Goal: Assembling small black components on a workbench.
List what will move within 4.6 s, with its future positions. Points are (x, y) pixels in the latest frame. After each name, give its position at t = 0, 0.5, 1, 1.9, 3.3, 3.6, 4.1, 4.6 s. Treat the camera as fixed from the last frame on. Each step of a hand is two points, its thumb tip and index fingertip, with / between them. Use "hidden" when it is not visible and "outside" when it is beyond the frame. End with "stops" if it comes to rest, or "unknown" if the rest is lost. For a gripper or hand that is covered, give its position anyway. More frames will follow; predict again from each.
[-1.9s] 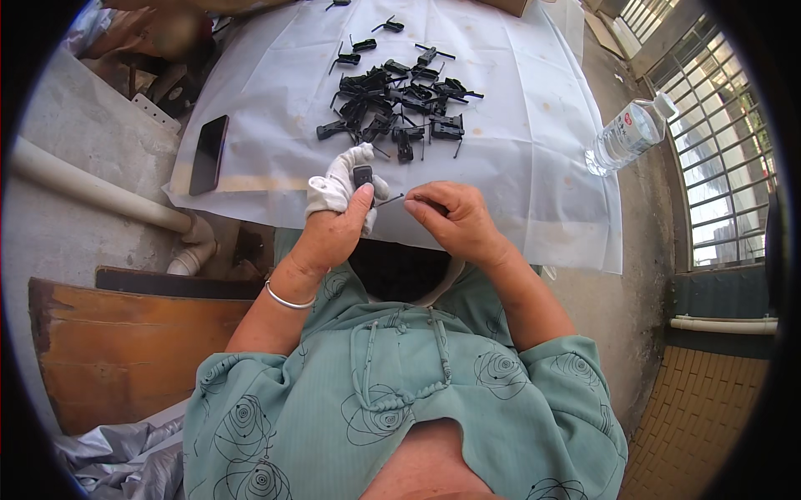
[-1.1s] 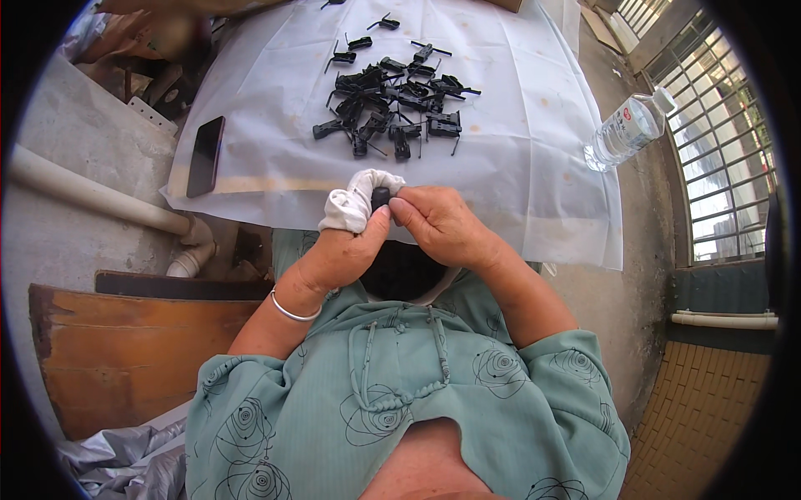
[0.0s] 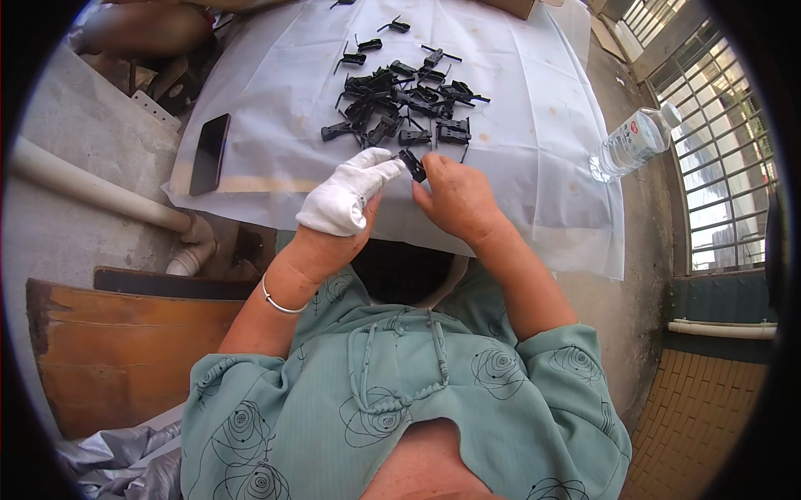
black plastic component: (412, 165) (404, 194) (399, 198) (388, 198) hidden hidden hidden hidden
black plastic component: (453, 136) (453, 136) (453, 136) (453, 136) (413, 186) (418, 191) (402, 205) (402, 204)
left hand: (381, 192)/(398, 167) (398, 196)/(405, 175) (399, 212)/(402, 189) (391, 203)/(399, 176) (405, 197)/(408, 178) (410, 204)/(415, 186) (403, 208)/(404, 184) (402, 209)/(402, 182)
right hand: (415, 187)/(429, 171) (392, 239)/(397, 214) (410, 197)/(416, 209) (414, 214)/(413, 200) (421, 204)/(429, 197) (405, 202)/(423, 198) (410, 200)/(418, 212) (409, 197)/(414, 215)

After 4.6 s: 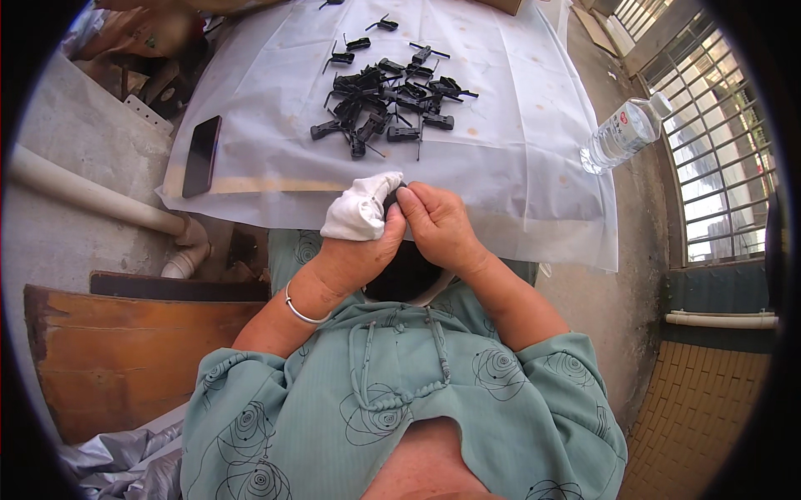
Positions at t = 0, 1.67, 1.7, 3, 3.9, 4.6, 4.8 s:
black plastic component: (392, 199) (367, 194) (368, 194) hidden hidden hidden hidden
black plastic component: (403, 134) (403, 134) (403, 134) (397, 193) (378, 203) (382, 200) (372, 196)
right hand: (400, 193)/(405, 211) (379, 200)/(389, 211) (381, 198)/(390, 210) (392, 196)/(407, 191) (386, 192)/(387, 210) (392, 200)/(402, 198) (391, 203)/(398, 209)

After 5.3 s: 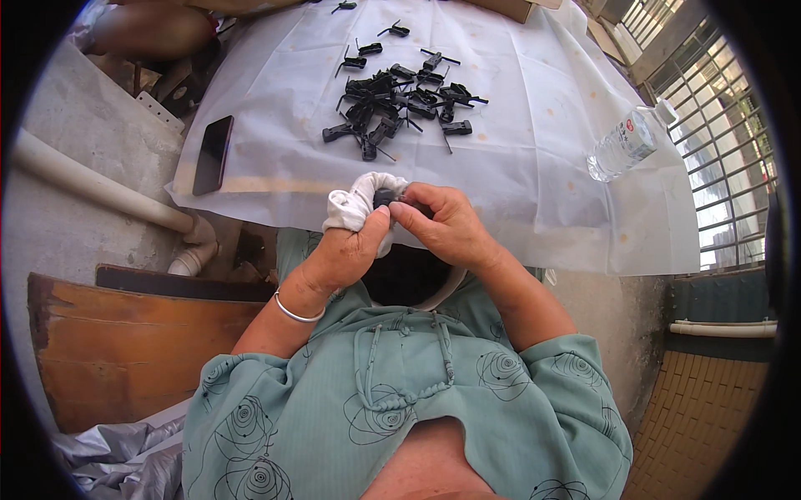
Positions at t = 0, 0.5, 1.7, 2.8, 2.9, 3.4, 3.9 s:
black plastic component: hidden hidden (393, 186) (390, 193) (388, 192) (408, 216) hidden
black plastic component: (457, 127) (457, 127) (457, 127) (457, 127) (457, 127) (457, 127) (399, 183)
small thin metal blade tool: (416, 205) hidden hidden (425, 195) (430, 187) (452, 151) (426, 213)
left hand: (388, 211)/(398, 189) (386, 216)/(388, 191) (397, 200)/(397, 178) (394, 204)/(404, 182) (393, 203)/(402, 182) (401, 211)/(406, 181) (384, 175)/(397, 171)
right hand: (395, 208)/(400, 216) (391, 206)/(400, 217) (404, 181)/(411, 196) (405, 200)/(413, 205) (405, 199)/(413, 209) (439, 156)/(455, 164) (415, 217)/(422, 207)

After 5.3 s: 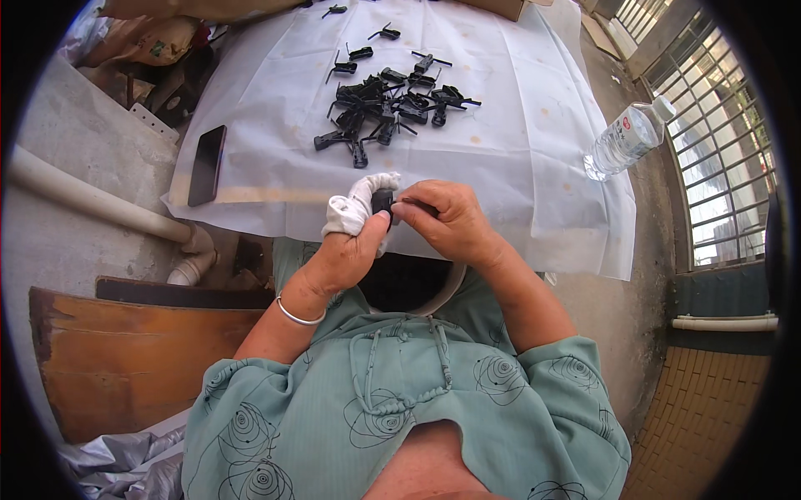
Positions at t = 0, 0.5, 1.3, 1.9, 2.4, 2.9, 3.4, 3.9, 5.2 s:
black plastic component: (359, 154) (359, 154) (376, 175) (372, 186) (373, 194) (374, 201) (376, 206) (379, 241) hidden
black plastic component: (386, 132) (386, 132) (393, 150) (390, 196) (390, 196) (390, 196) (390, 196) (390, 196) (387, 252)
left hand: (384, 206)/(389, 182) (376, 214)/(382, 191) (346, 207)/(354, 187) (374, 198)/(376, 175) (375, 211)/(375, 186) (378, 208)/(373, 176) (381, 219)/(393, 192) (380, 252)/(391, 230) (374, 287)/(366, 255)
right hand: (399, 208)/(402, 204) (378, 205)/(388, 217) (378, 191)/(396, 178) (375, 234)/(378, 211) (387, 199)/(397, 206) (394, 199)/(393, 213) (393, 208)/(399, 210) (388, 245)/(394, 258) (388, 259)/(400, 246)

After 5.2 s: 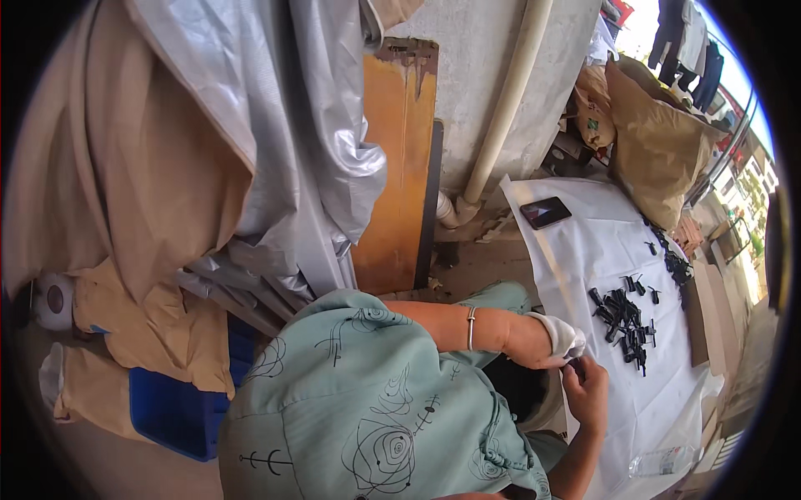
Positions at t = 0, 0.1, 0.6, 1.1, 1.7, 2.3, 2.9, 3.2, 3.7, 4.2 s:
black plastic component: (577, 366) (577, 364) (579, 351) (581, 335) (596, 319) (605, 342) (601, 344) (586, 354) hidden hidden
black plastic component: (607, 315) (607, 315) (607, 315) (607, 315) (607, 315) (607, 315) (607, 315) (607, 315) (601, 313) (607, 332)
left hand: (562, 368)/(574, 355) (567, 374)/(570, 355) (581, 361)/(594, 348) (574, 348)/(589, 335) (590, 330)/(599, 318) (598, 347)/(609, 343) (595, 349)/(603, 347) (582, 355)/(590, 347) (591, 312)/(611, 301) (604, 329)/(606, 320)
right hand: (565, 370)/(572, 373) (568, 366)/(572, 371) (571, 374)/(586, 371) (588, 344)/(579, 352) (590, 338)/(585, 339) (600, 349)/(597, 356) (595, 350)/(584, 360) (586, 359)/(578, 373) (610, 348)/(605, 354) (609, 339)/(609, 337)

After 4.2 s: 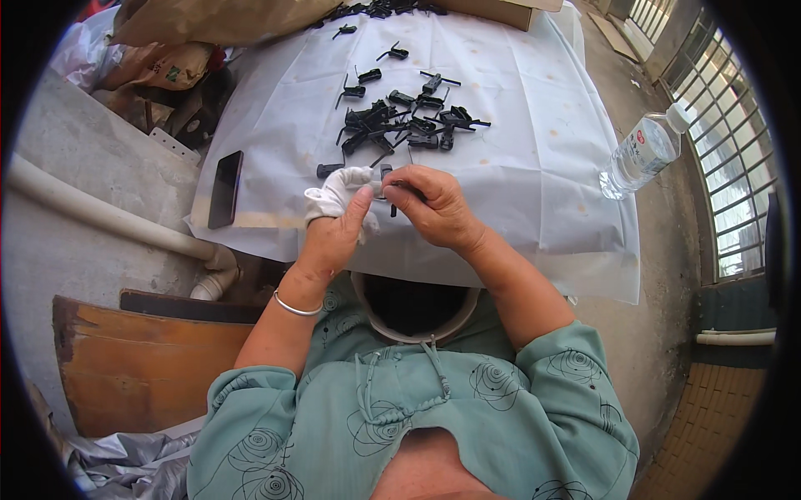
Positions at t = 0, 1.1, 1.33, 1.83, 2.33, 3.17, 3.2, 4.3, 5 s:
black plastic component: (376, 189) (379, 210) (359, 190) (372, 205) (391, 259) hidden hidden hidden hidden
black plastic component: (387, 175) (387, 175) (387, 175) (387, 175) (387, 175) (400, 209) (400, 210) (382, 215) (383, 232)
small thin metal blade tool: (408, 189) (408, 211) (408, 215) (414, 212) (420, 208) (414, 200) (415, 200) hidden hidden
left hand: (371, 189)/(365, 172) (388, 213)/(385, 192) (363, 195)/(361, 175) (377, 216)/(387, 197) (386, 255)/(389, 229) (395, 222)/(396, 200) (396, 223)/(397, 200) (385, 224)/(394, 203) (386, 236)/(377, 208)
right hand: (387, 191)/(385, 187) (386, 204)/(389, 219) (396, 219)/(402, 216) (393, 208)/(403, 219) (412, 215)/(427, 216) (393, 200)/(405, 210) (394, 199)/(406, 212) (393, 214)/(401, 212) (401, 211)/(413, 226)

